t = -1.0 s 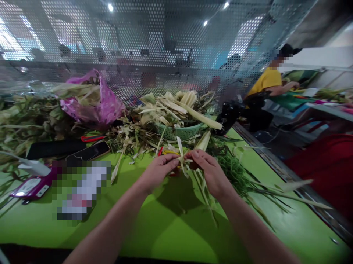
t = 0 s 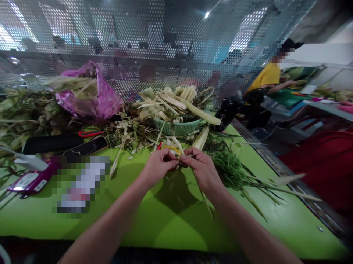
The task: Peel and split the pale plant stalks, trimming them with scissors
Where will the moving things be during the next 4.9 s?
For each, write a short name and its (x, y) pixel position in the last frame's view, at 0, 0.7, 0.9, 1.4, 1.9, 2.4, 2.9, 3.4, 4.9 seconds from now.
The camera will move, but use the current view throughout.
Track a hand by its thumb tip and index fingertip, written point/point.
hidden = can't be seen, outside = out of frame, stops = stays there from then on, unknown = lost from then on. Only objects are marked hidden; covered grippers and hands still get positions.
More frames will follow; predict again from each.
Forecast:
small knotted pale husk strip: (179, 155) (174, 150) (173, 150) (172, 151) (178, 154) (181, 159) (180, 158) (171, 152) (181, 156)
left hand: (180, 162)/(174, 162) (175, 149)/(175, 148) (177, 151)/(177, 151) (173, 150)/(169, 151) (180, 158)/(176, 156) (181, 160)/(179, 160) (181, 159)/(178, 160) (173, 150)/(170, 152) (182, 159)/(180, 155)
right hand: (181, 155)/(183, 157) (180, 155)/(182, 156) (178, 157)/(180, 163) (183, 156)/(180, 154) (183, 155)/(183, 154) (184, 153)/(186, 156) (182, 156)/(184, 158) (177, 163)/(175, 159) (183, 154)/(185, 155)

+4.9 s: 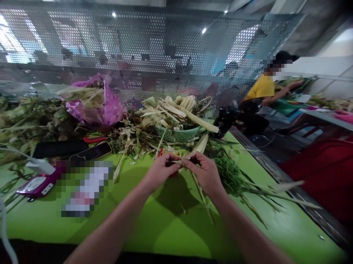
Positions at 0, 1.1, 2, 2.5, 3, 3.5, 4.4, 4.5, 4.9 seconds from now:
small knotted pale husk strip: (181, 161) (176, 159) (179, 167) (176, 165) (162, 161) (156, 166) (161, 167) (164, 166) (170, 168)
left hand: (182, 164)/(180, 161) (181, 170)/(177, 166) (182, 180)/(181, 174) (173, 174)/(172, 169) (160, 168)/(157, 165) (156, 167)/(151, 169) (162, 169)/(159, 171) (165, 172)/(163, 173) (172, 176)/(170, 175)
right hand: (183, 160)/(185, 161) (182, 160)/(185, 160) (184, 168)/(187, 169) (177, 173)/(179, 171) (169, 174)/(169, 165) (158, 186)/(160, 184) (162, 184)/(163, 181) (166, 180)/(166, 172) (171, 176)/(173, 171)

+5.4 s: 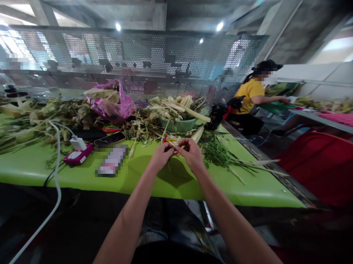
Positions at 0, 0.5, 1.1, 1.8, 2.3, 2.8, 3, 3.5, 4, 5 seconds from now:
small knotted pale husk strip: (175, 147) (178, 148) (181, 149) (180, 164) (176, 162) stops
broad pale husk: (197, 135) (197, 135) (197, 135) (197, 135) (197, 135) (197, 136) (197, 135) (195, 133) (193, 131) (185, 125)
left hand: (176, 149)/(176, 150) (177, 147)/(177, 151) (182, 150)/(179, 153) (179, 161)/(177, 163) (176, 138)/(178, 138) (173, 145)/(175, 143) (175, 145)/(174, 144) (176, 144)/(176, 144) (175, 141)/(177, 139) (172, 137)/(172, 133)
right hand: (176, 147)/(180, 144) (180, 143)/(182, 145) (183, 144)/(185, 146) (206, 140)/(205, 139) (199, 139)/(190, 138) (202, 138)/(196, 137) (201, 138)/(195, 138) (199, 138)/(196, 139) (194, 142)/(190, 139) (176, 105)/(177, 104)

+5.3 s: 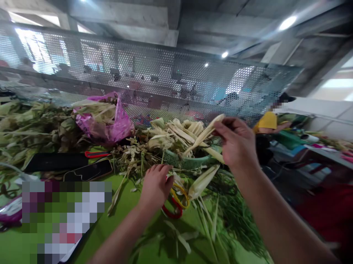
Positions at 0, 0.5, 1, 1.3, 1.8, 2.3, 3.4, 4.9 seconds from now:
long tapered pale husk: (204, 135) (187, 154) (169, 167) (168, 169) (173, 165) (169, 166) (181, 163) (182, 165)
left hand: (173, 176)/(174, 168) (179, 169)/(179, 165) (175, 171)/(175, 170) (178, 178)/(177, 173) (178, 173)/(178, 175) (187, 181)/(183, 180) (178, 181)/(178, 182) (178, 183)/(180, 183)
right hand: (216, 124)/(221, 122) (208, 152)/(209, 150) (186, 178)/(186, 178) (186, 178)/(187, 182) (183, 181)/(185, 185) (184, 184)/(184, 185) stops

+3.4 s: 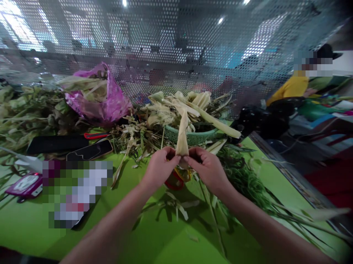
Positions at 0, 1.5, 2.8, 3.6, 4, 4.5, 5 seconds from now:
long tapered pale husk: (183, 138) (184, 139) (281, 105) (178, 142) (176, 148) (176, 148) (185, 157)
narrow pale husk strip: hidden hidden (151, 131) (155, 151) stops
left hand: (179, 156)/(179, 157) (179, 158)/(181, 158) (150, 146)/(147, 142) (182, 155)/(181, 156) (188, 159)/(187, 161) (189, 160)/(186, 162) (205, 175)/(201, 185)
right hand: (185, 157)/(184, 157) (183, 159)/(183, 159) (253, 170)/(240, 161) (187, 169)/(189, 172) (195, 166)/(192, 169) (196, 172)/(195, 171) (207, 164)/(211, 166)

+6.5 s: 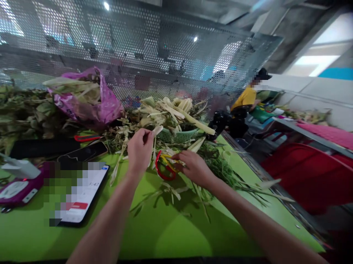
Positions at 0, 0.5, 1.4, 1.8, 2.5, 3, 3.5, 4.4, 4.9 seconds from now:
red and yellow scissors: (165, 163) (186, 160) (196, 163) (193, 162) (188, 169) (189, 174) stops
long tapered pale husk: (154, 134) (156, 138) (161, 139) (169, 143) (162, 144) (171, 149) (175, 139) stops
left hand: (152, 133)/(153, 137) (155, 136)/(156, 141) (162, 139)/(161, 144) (169, 142)/(168, 147) (165, 142)/(167, 140) (173, 154)/(182, 143) (188, 153)/(183, 158) (182, 153)/(182, 153) (182, 152)/(181, 153)
right hand: (176, 164)/(172, 160) (198, 164)/(187, 152) (192, 167)/(183, 154) (187, 165)/(182, 157) (192, 172)/(187, 162) (180, 155)/(180, 158) (192, 150)/(191, 154) (186, 155)/(186, 158) (186, 158)/(183, 156)

